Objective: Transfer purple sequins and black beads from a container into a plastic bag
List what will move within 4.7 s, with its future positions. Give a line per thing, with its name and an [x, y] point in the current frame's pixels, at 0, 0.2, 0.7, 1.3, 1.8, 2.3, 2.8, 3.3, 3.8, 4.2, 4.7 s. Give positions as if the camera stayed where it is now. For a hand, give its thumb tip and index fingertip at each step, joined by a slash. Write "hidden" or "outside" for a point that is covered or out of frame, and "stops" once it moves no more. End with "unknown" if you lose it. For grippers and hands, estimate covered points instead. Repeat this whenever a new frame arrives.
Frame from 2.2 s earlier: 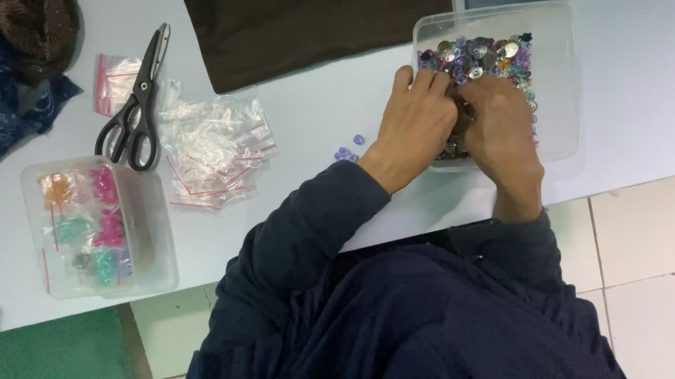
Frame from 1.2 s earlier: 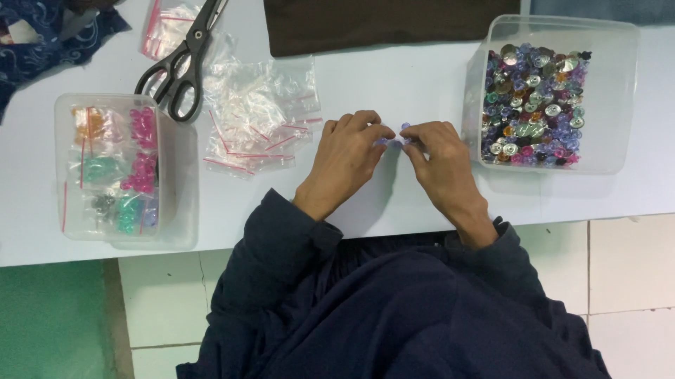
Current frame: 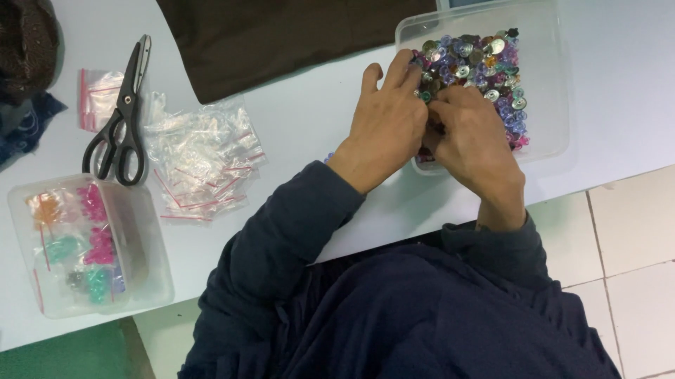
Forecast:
bunch of purple sequins: [331, 155] [331, 155] [331, 155] [338, 154] [344, 155] [344, 155] [344, 155] [337, 142] [338, 145] [337, 143] [329, 141]
left hand: [414, 113]/[410, 119] [415, 115]/[421, 109] [347, 164]/[349, 159] [323, 156]/[335, 141] [431, 147]/[434, 157] [428, 133]/[430, 138] [332, 165]/[333, 160] [344, 154]/[330, 130] [334, 161]/[326, 134] [333, 155]/[327, 132] [326, 151]/[317, 123]
right hand: [433, 133]/[436, 130] [428, 116]/[432, 109] [355, 159]/[342, 157] [343, 170]/[332, 168] [448, 152]/[464, 150] [451, 135]/[449, 120] [343, 170]/[334, 158] [351, 137]/[341, 129] [354, 140]/[336, 124] [351, 137]/[336, 122] [347, 147]/[331, 131]

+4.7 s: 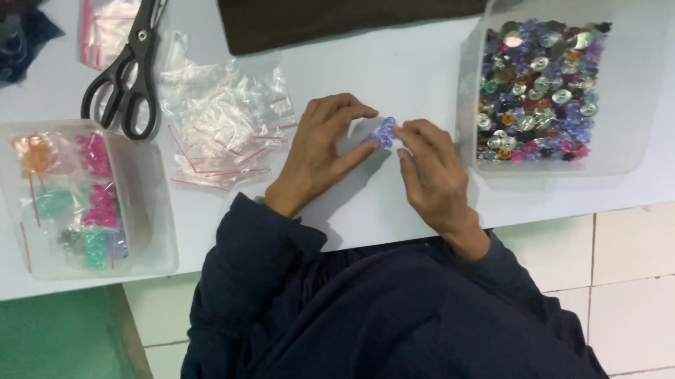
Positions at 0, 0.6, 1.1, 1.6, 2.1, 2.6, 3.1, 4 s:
bunch of purple sequins: [382, 135] [421, 149] [421, 149] [421, 149] [421, 149] [421, 149] [421, 149] [394, 149]
left hand: [378, 146]/[374, 113] [562, 142]/[566, 145] [579, 140]/[588, 132] [418, 174]/[438, 175] [402, 161]/[410, 150] [553, 144]/[552, 148] [579, 152]/[591, 142] [396, 160]/[394, 128]
right hand: [405, 146]/[394, 127] [600, 156]/[609, 146] [611, 149]/[624, 141] [436, 193]/[444, 181] [419, 182]/[420, 169] [596, 146]/[578, 136] [609, 148]/[609, 136] [408, 142]/[402, 132]

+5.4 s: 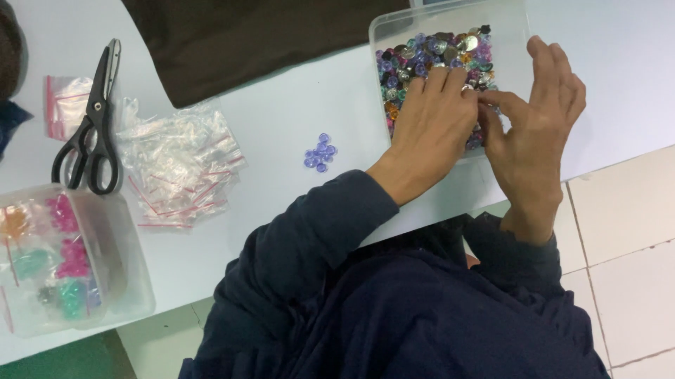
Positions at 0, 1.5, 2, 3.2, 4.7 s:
bunch of purple sequins: [321, 154] [314, 142] [311, 142] [270, 161] [275, 161]
left hand: [460, 113]/[466, 100] [320, 156]/[311, 129] [314, 156]/[305, 127] [254, 160]/[240, 141] [94, 229]/[82, 215]
right hand: [482, 96]/[481, 95] [321, 148]/[311, 122] [315, 146]/[308, 127] [266, 162]/[261, 152] [164, 179]/[165, 176]

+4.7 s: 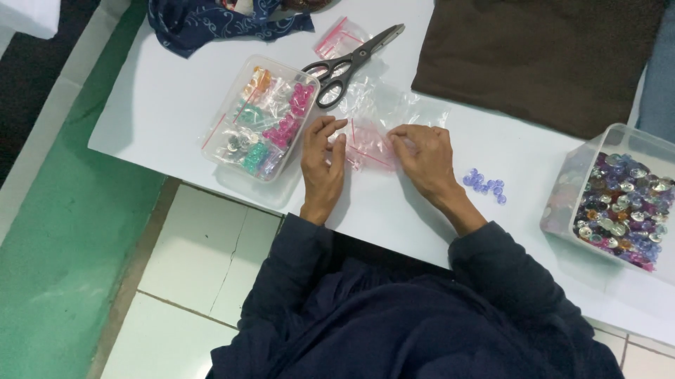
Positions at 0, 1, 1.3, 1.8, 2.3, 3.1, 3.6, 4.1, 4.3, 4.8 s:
small clear zip bag with red seal: [371, 145] [523, 132] [531, 131] [532, 143] [530, 153] [517, 146] [510, 154] [507, 160] [502, 159] [504, 155]
left hand: [342, 136]/[345, 122] [509, 136]/[511, 132] [515, 137]/[518, 131] [519, 145]/[526, 140] [512, 152]/[523, 141] [502, 150]/[511, 147] [494, 154]/[498, 150] [490, 176]/[502, 144] [494, 187]/[516, 139] [501, 184]/[516, 133]
right hand: [392, 137]/[390, 136] [536, 142]/[543, 132] [541, 142]/[557, 133] [533, 147]/[544, 143] [546, 153]/[557, 153] [520, 154]/[525, 152] [518, 163]/[531, 157] [487, 170]/[494, 165] [487, 170]/[487, 169] [499, 165]/[497, 164]

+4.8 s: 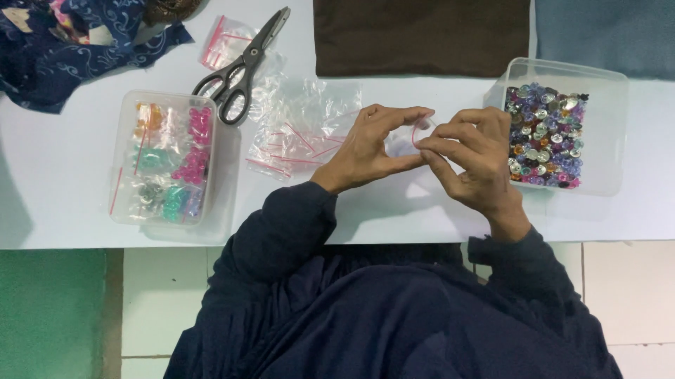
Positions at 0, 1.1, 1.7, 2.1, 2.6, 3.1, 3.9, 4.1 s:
small clear zip bag with red seal: [424, 135] [434, 141] [432, 138] [433, 144] [426, 126] [426, 153] [423, 128] [428, 129]
left hand: [430, 163]/[429, 111] [437, 160]/[434, 123] [438, 158]/[433, 118] [436, 165]/[432, 127] [433, 146]/[424, 108] [428, 173]/[424, 137] [428, 148]/[422, 110] [434, 153]/[428, 110]
right hand: [422, 147]/[420, 146] [455, 148]/[464, 145] [440, 162]/[442, 160] [457, 151]/[455, 144] [446, 151]/[443, 136] [447, 153]/[446, 137] [440, 151]/[439, 140] [456, 139]/[459, 127]

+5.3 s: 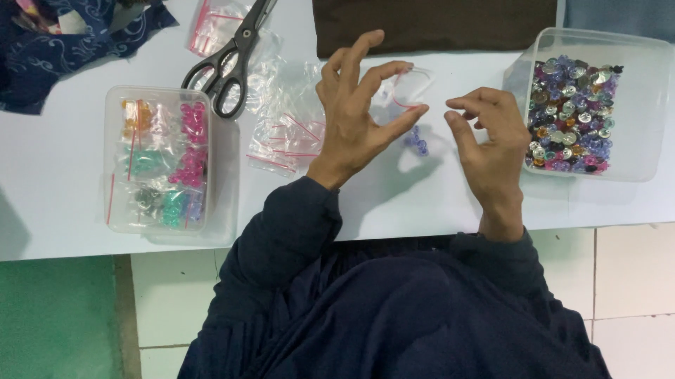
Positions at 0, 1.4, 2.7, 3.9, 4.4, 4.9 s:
small clear zip bag with red seal: [411, 88] [417, 115] [429, 121] [416, 106] [427, 120] [418, 105]
left hand: [426, 108]/[407, 72] [427, 134]/[411, 100] [429, 135]/[418, 106] [425, 121]/[409, 95] [420, 136]/[412, 112] [425, 121]/[409, 95]
right hand: [450, 111]/[451, 102] [430, 133]/[434, 118] [458, 117]/[458, 111] [439, 151]/[430, 140] [451, 120]/[451, 112] [413, 167]/[410, 157]

